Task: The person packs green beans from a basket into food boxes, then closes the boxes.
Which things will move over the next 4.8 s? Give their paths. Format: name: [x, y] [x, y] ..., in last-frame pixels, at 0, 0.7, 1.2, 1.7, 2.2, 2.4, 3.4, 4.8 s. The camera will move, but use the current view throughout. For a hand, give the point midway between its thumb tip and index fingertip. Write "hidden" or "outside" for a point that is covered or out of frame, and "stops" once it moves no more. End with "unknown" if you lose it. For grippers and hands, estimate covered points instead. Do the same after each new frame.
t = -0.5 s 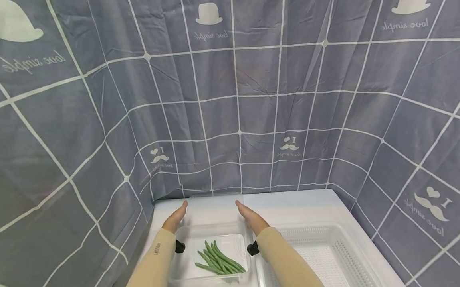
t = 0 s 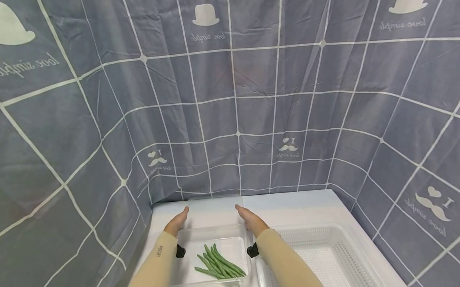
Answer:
translucent plastic box lid: [213, 212] [213, 212] [214, 209] [217, 205] [215, 202] [214, 200] [213, 217] [205, 243]
left hand: [183, 212] [183, 212] [183, 211] [179, 208] [181, 210] [178, 211] [170, 218] [165, 233]
right hand: [236, 209] [240, 210] [242, 212] [242, 209] [244, 209] [245, 209] [250, 203] [240, 226]

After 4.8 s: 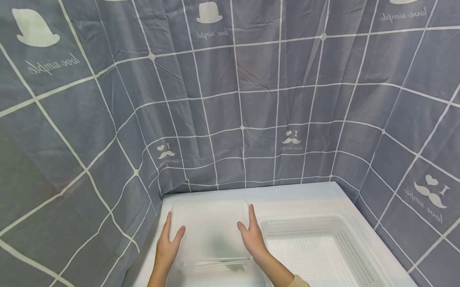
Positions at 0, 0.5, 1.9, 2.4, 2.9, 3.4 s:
translucent plastic box lid: [211, 230] [214, 237] [216, 237] [216, 237] [216, 235] hidden
left hand: [174, 219] [179, 229] [178, 232] [197, 216] [207, 222] unknown
right hand: [244, 214] [244, 222] [248, 221] [228, 215] [222, 218] unknown

